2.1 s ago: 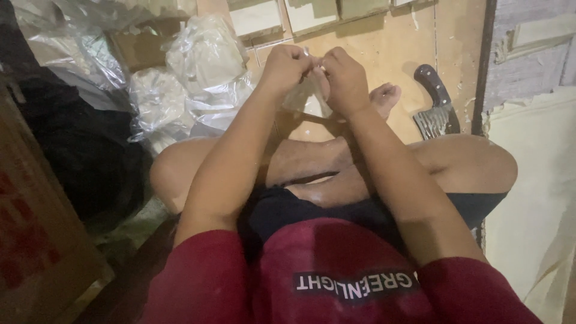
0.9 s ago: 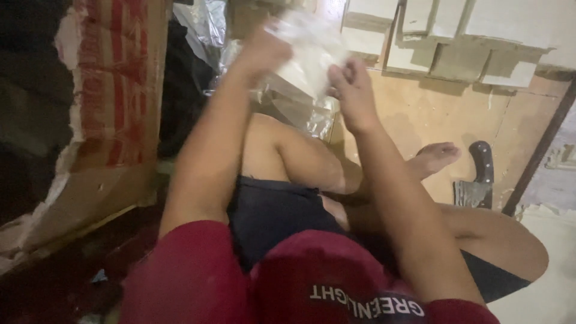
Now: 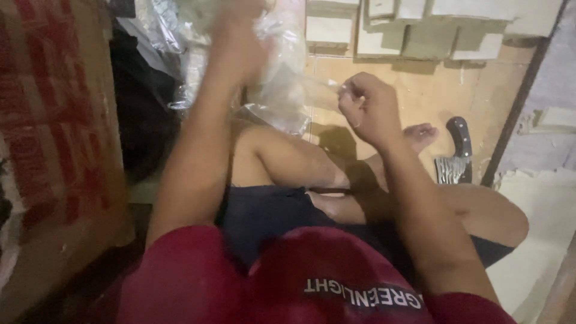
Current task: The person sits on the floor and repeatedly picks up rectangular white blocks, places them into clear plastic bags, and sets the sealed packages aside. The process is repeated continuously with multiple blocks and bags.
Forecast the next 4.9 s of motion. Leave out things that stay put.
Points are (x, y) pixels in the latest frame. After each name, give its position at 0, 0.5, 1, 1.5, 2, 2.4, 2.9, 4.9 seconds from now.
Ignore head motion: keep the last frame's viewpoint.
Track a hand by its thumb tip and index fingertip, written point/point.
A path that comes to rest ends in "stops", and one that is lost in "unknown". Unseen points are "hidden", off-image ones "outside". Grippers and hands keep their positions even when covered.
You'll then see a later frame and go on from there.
clear plastic bag: (301, 93) (463, 107) (407, 68) (429, 137) (387, 123) (365, 145) (378, 133) (360, 94)
rectangular white block: hidden hidden hidden hidden hidden hidden outside (362, 72)
left hand: (263, 44)/(266, 19) (393, 119)/(391, 127) (378, 92)/(377, 86) (417, 149)/(416, 143) (378, 89)/(388, 72) outside outside (343, 84)/(329, 72)
right hand: (346, 96)/(349, 102) (522, 85)/(540, 80) (409, 112)/(409, 111) (407, 118)/(406, 125) (427, 144)/(417, 112) (378, 145)/(384, 144) (391, 130)/(389, 129) (358, 165)/(347, 180)

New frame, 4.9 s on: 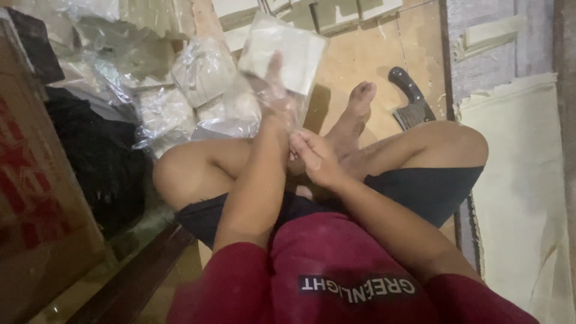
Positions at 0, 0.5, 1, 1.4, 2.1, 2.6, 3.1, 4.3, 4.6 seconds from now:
clear plastic bag: (281, 72) (302, 75) (309, 89) (301, 90) (305, 104) (314, 99) (299, 102) (304, 90) (306, 90)
rectangular white block: (284, 56) (302, 71) (309, 89) (302, 92) (305, 110) (302, 107) (299, 105) (304, 93) (306, 93)
left hand: (273, 72)/(256, 66) (280, 72)/(279, 37) (290, 82)/(294, 72) (295, 59)/(309, 49) (306, 86)/(305, 77) (311, 93)/(306, 92) (308, 73)/(309, 79) (287, 74)/(281, 64) (274, 71)/(274, 76)
right hand: (296, 131)/(294, 149) (316, 94)/(314, 107) (334, 80)/(333, 95) (314, 72)/(318, 88) (302, 87)/(298, 51) (314, 91)/(312, 72) (311, 75)/(308, 71) (323, 57)/(327, 62) (332, 65)/(336, 66)

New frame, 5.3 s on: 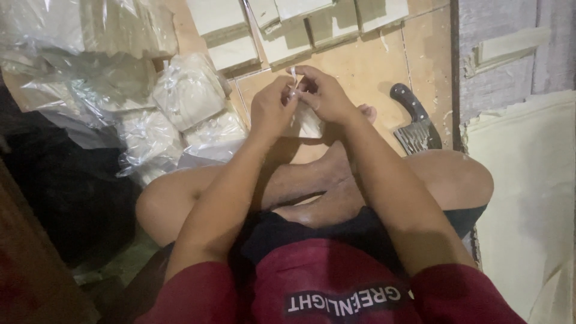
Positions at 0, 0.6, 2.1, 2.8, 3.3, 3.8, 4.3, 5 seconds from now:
clear plastic bag: (306, 117) (300, 119) (296, 101) stops
rectangular white block: (306, 121) (300, 123) (295, 105) stops
left hand: (295, 98)/(292, 86) (294, 91)/(293, 95) (302, 93)/(279, 84) (302, 91)/(280, 84) (302, 87)/(280, 82) (300, 86)/(278, 80) (305, 86)/(284, 78) (304, 86)/(284, 80)
right hand: (294, 94)/(291, 69) (300, 95)/(300, 96) (287, 83)/(309, 85) (291, 82)/(312, 86) (294, 79)/(320, 84) stops

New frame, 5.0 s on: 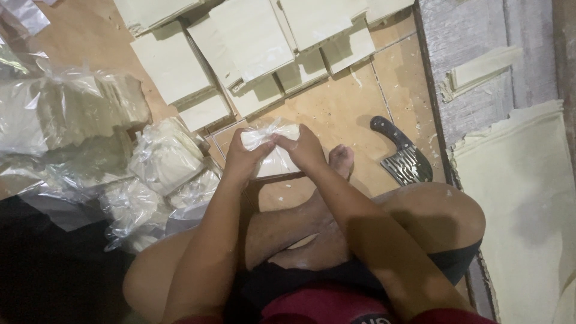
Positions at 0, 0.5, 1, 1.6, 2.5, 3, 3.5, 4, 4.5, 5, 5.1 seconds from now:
clear plastic bag: (273, 149) (272, 152) (277, 161) (270, 156) (272, 155) (271, 156) (270, 156) (270, 156) (254, 177) (26, 173) (18, 172)
rectangular white block: (273, 153) (272, 154) (277, 164) (270, 159) (272, 158) (271, 158) (270, 159) (271, 159) (255, 180) (26, 174) (17, 172)
left hand: (279, 141)/(259, 133) (277, 147)/(257, 136) (277, 152)/(258, 138) (276, 148)/(256, 135) (274, 146)/(256, 137) (276, 146)/(257, 137) (274, 148)/(255, 139) (273, 146)/(255, 138) (273, 165)/(236, 133) outside outside
right hand: (270, 135)/(298, 128) (287, 147)/(292, 117) (329, 188)/(354, 223) (268, 181)/(262, 137) (285, 139)/(298, 128) (284, 138)/(298, 129) (285, 140)/(298, 132) (283, 138)/(298, 129) (258, 156)/(277, 136) (272, 164)/(278, 149) (275, 162)/(282, 148)

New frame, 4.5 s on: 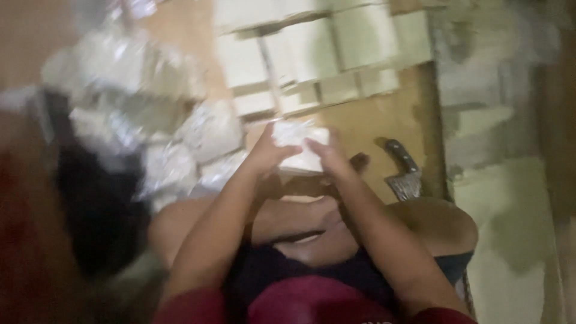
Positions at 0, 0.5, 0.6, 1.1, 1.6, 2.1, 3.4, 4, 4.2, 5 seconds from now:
clear plastic bag: (301, 146) (130, 99) (126, 94) hidden hidden hidden hidden (115, 71) stops
rectangular white block: (301, 148) (130, 98) (127, 94) hidden hidden hidden hidden (115, 72) stops
clear plastic bag: hidden hidden hidden (222, 191) (236, 177) (247, 184) (329, 209) (325, 204) (306, 181) (325, 166)
bunch of empty clear plastic bags: (200, 192) (200, 192) (200, 192) (200, 192) (200, 192) hidden hidden hidden hidden (218, 152)
left hand: (314, 144)/(286, 119) (121, 76)/(73, 76) (122, 79)/(73, 76) (194, 137)/(171, 125) (209, 171)/(215, 168) (242, 184)/(231, 150) (327, 204)/(322, 190) (305, 184)/(306, 180) (276, 166)/(278, 161) (216, 134)/(206, 114)
right hand: (301, 139)/(316, 132) (304, 155)/(311, 146) (306, 155)/(313, 147) (303, 160)/(310, 151) (299, 165)/(306, 154) (296, 188)/(288, 173) (317, 188)/(329, 187) (317, 189)/(343, 206) (340, 186)/(352, 188) (336, 163)/(341, 163)

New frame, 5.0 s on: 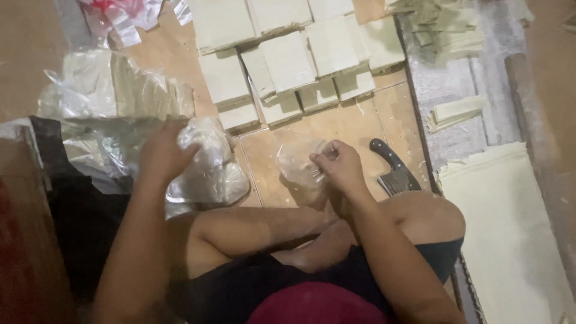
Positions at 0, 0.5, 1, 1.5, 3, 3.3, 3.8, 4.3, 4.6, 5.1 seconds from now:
clear plastic bag: (302, 162) (290, 167) (283, 163) (290, 163) (269, 148) (284, 158) (283, 152) (281, 154) (285, 164) (293, 161)
rectangular white block: (224, 77) (226, 78) (228, 82) (219, 87) (276, 130) (290, 149) (287, 149) (281, 152) (285, 167) (294, 170)
bunch of empty clear plastic bags: (196, 157) (172, 163) stops
left hand: (197, 143)/(185, 126) (218, 72)/(204, 77) (233, 64)/(201, 71) (223, 78)/(204, 59) (279, 135)/(271, 141) (300, 147)/(290, 142) (260, 136)/(256, 121) (251, 151)/(254, 153) (281, 154)/(297, 137) (291, 155)/(294, 148)
right hand: (314, 158)/(320, 158) (315, 154)/(309, 158) (311, 151)/(301, 152) (305, 147)/(314, 150) (286, 197)/(283, 210) (282, 184)/(277, 198) (291, 171)/(289, 185) (293, 159)/(299, 170) (290, 148)/(292, 149) (292, 151)/(287, 125)

